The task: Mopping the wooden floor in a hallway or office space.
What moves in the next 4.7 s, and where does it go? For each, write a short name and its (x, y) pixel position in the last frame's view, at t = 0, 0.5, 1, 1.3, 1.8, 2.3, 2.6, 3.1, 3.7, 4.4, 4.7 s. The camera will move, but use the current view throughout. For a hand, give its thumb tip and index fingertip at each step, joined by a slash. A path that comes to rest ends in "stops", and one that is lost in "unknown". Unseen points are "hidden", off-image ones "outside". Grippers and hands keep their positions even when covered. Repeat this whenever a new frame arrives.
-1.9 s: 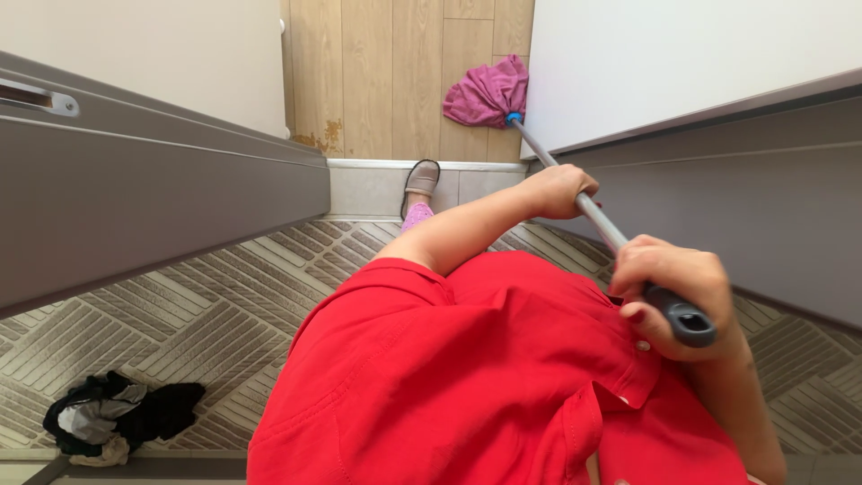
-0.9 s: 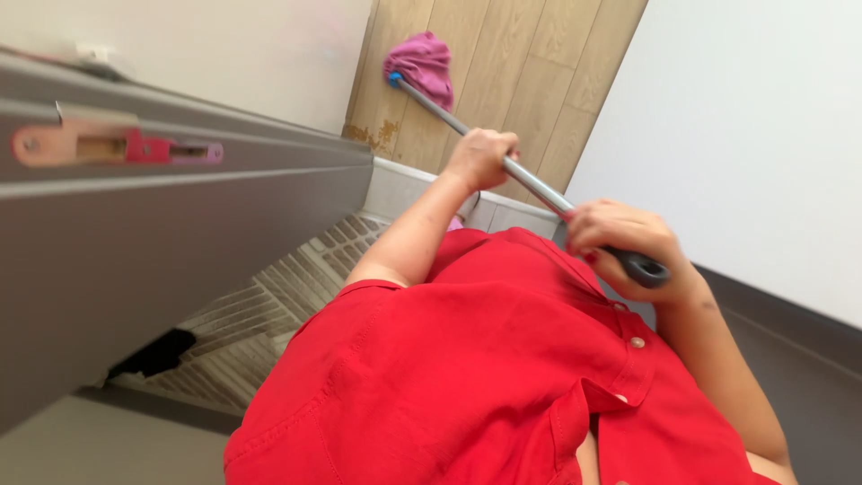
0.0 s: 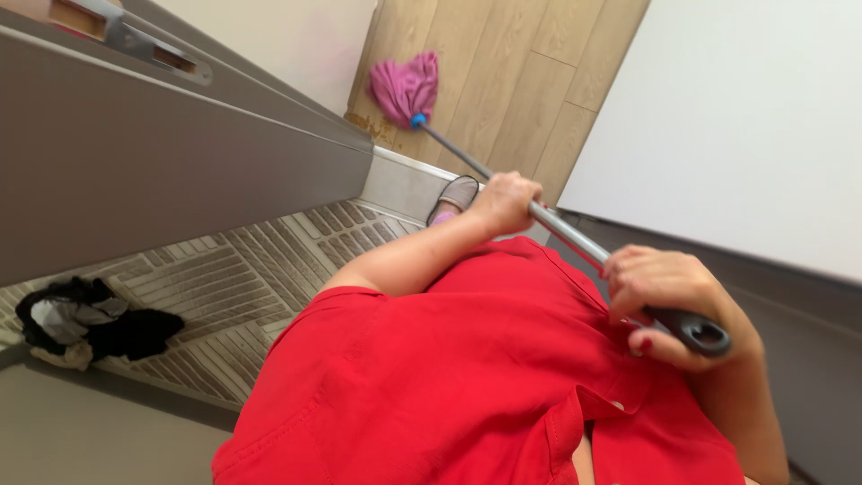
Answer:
mop with pink cloth head and gray handle: (474, 166) (490, 156) (476, 11) outside (500, 7) (550, 150) (556, 164) (581, 80) outside (564, 78) (582, 151)
left hand: (544, 206)/(530, 206) (554, 191)/(542, 193) (515, 76)/(507, 76) (479, 37)/(486, 27) (507, 89)/(516, 73) (573, 208)/(572, 205) (587, 221)/(583, 216) (614, 144)/(612, 145) (541, 64)/(550, 52) (566, 138)/(572, 136) (590, 215)/(595, 210)
right hand: (635, 339)/(626, 320) (589, 344)/(593, 333) (517, 182)/(525, 176) (486, 123)/(496, 116) (516, 170)/(536, 167) (615, 329)/(626, 326) (641, 320)/(645, 320) (735, 205)/(717, 213) (548, 137)/(561, 126) (593, 209)/(601, 206) (629, 303)/(633, 298)

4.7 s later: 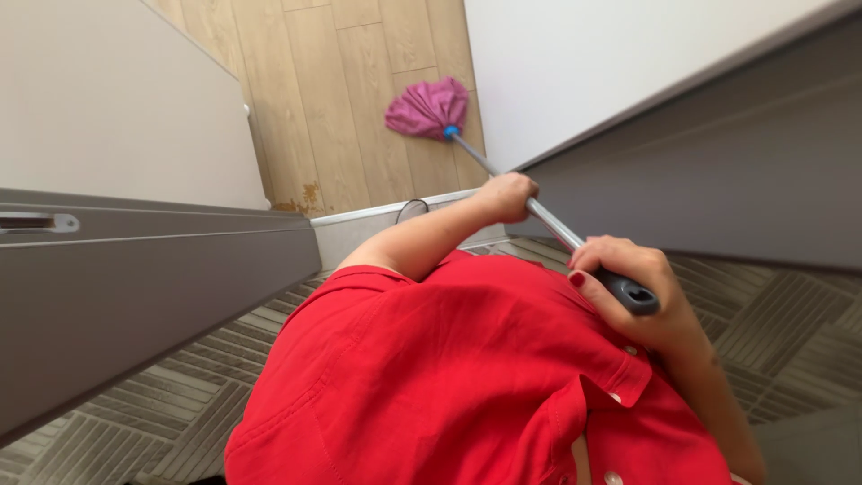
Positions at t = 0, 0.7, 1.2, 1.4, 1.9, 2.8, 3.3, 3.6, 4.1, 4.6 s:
mop with pink cloth head and gray handle: (485, 164) (473, 104) (451, 31) (457, 35) (480, 99) (500, 234) (469, 190) (440, 121) (402, 104) (425, 162)
left hand: (525, 208)/(527, 202) (519, 155)/(519, 152) (473, 88)/(480, 88) (474, 94)/(485, 87) (518, 153)/(516, 148) (545, 284)/(547, 275) (531, 235)/(528, 231) (490, 170)/(493, 165) (443, 144)/(445, 137) (481, 196)/(470, 193)
right hand: (578, 279)/(579, 274) (580, 178)/(576, 192) (508, 153)/(501, 144) (496, 169)/(494, 155) (561, 230)/(562, 207) (614, 382)/(606, 352) (635, 281)/(621, 280) (573, 217)/(561, 212) (511, 214)/(499, 186) (545, 271)/(552, 271)

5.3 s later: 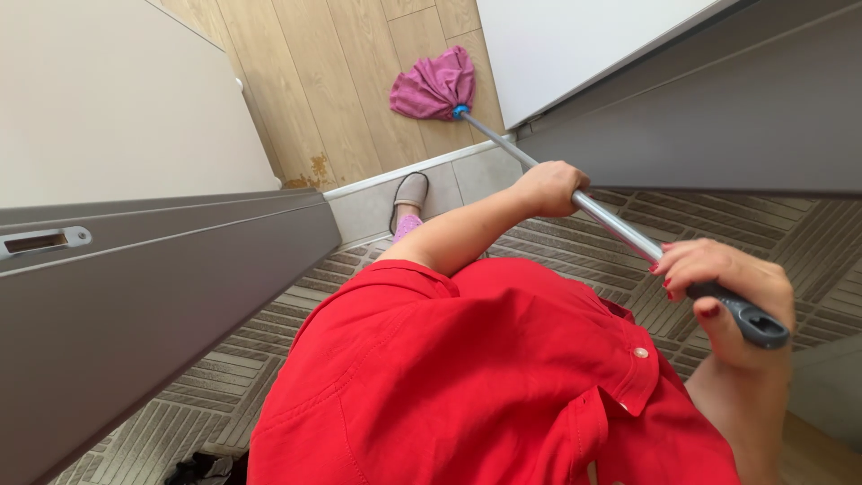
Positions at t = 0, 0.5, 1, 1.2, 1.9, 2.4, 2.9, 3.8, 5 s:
mop with pink cloth head and gray handle: (516, 152) (423, 66) (309, 12) (312, 25) (407, 189) (368, 139) (286, 59) (345, 133) (254, 21)
left hand: (581, 201)/(575, 198) (484, 114)/(475, 113) (357, 64)/(356, 53) (368, 76)/(361, 67) (457, 193)/(448, 195) (420, 143)/(412, 144) (350, 89)/(343, 87) (405, 134)/(388, 136) (328, 64)/(322, 51)
right hand: (688, 301)/(670, 283) (532, 181)/(531, 181) (371, 129)/(361, 115) (370, 151)/(363, 130) (493, 307)/(473, 284) (444, 237)/(424, 237) (356, 159)/(343, 141) (426, 249)/(417, 214) (319, 150)/(312, 149)

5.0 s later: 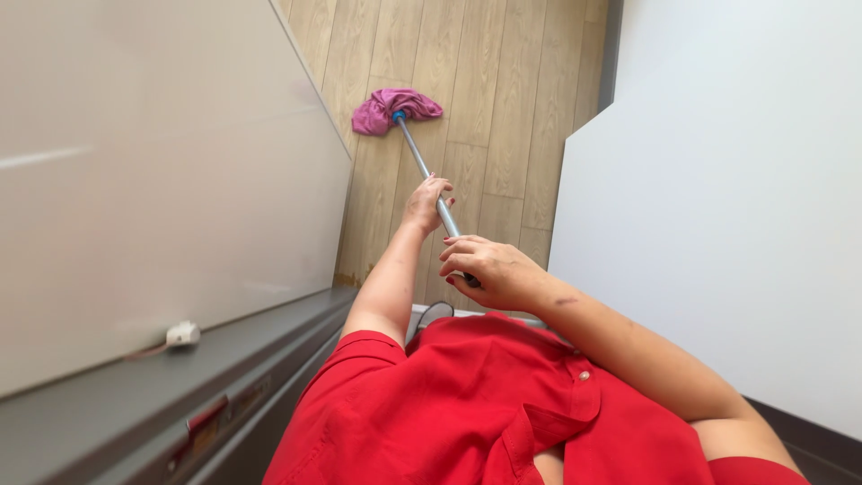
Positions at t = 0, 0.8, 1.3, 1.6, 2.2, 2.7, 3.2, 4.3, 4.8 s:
mop with pink cloth head and gray handle: (423, 167) (464, 270) (483, 310) (481, 270) (476, 166) (484, 232) (508, 324) (510, 184) (505, 193)
left hand: (450, 203)/(449, 192) (494, 275)/(486, 274) (503, 315)/(493, 315) (498, 282)/(493, 281) (485, 208)/(489, 206) (493, 258)/(496, 254) (533, 329)/(521, 326) (517, 219)/(523, 216) (518, 230)/(515, 224)
right hand: (454, 283)/(450, 280) (502, 426)/(488, 409) (507, 466)/(515, 456) (507, 403)/(514, 395) (499, 269)/(519, 269) (505, 356)/(526, 355) (530, 457)/(549, 458) (544, 271)/(535, 263) (523, 300)/(523, 293)

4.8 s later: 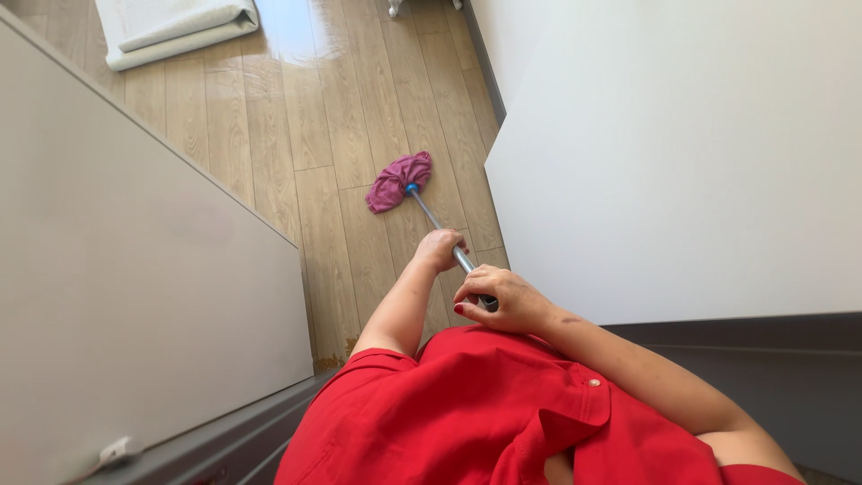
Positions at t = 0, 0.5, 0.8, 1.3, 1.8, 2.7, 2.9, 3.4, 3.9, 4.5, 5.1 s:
mop with pink cloth head and gray handle: (434, 221) (429, 315) (427, 348) (416, 282) (395, 216) (421, 383) (418, 373) (391, 270) (376, 239) (405, 359) (409, 376)
left hand: (464, 253)/(461, 249) (469, 324)/(455, 325) (466, 352)/(451, 354) (453, 289)/(444, 292) (439, 240)/(428, 240) (461, 365)/(449, 370) (456, 351)/(445, 356) (436, 276)/(425, 283) (420, 256)/(412, 258) (450, 349)/(438, 355) (442, 357)/(433, 364)
right hand: (462, 311)/(461, 305) (473, 429)/(474, 424) outside (487, 372)/(468, 377) (466, 282)/(465, 279) outside outside (475, 350)/(458, 356) (458, 318)/(450, 311) outside/(486, 469) outside

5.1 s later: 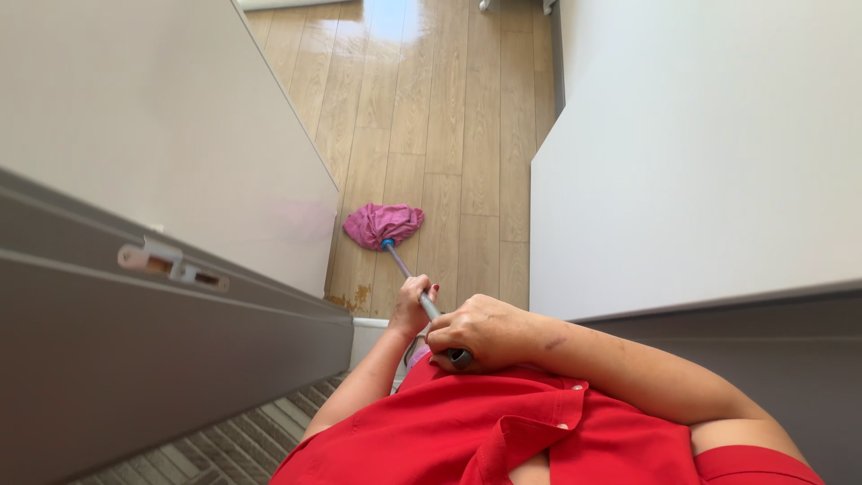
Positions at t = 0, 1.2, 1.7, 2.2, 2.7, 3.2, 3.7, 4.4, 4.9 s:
mop with pink cloth head and gray handle: (404, 269) (390, 203) (413, 254) (434, 220) (434, 158) (432, 182) (438, 241) (443, 176) (444, 164)
left hand: (436, 287)/(427, 291) (432, 238)/(419, 240) (454, 285)/(439, 288) (465, 257)/(453, 260) (459, 205)/(449, 204) (464, 228)/(451, 226) (473, 276)/(456, 275) (473, 222)/(460, 220) (474, 213)/(463, 210)
right hand: (438, 364)/(452, 350) (421, 260)/(436, 254) (434, 337)/(454, 331) (464, 294)/(471, 292) (446, 211)/(460, 211) (443, 239)/(459, 239) (447, 305)/(460, 304) (449, 215)/(461, 218) (454, 202)/(459, 201)

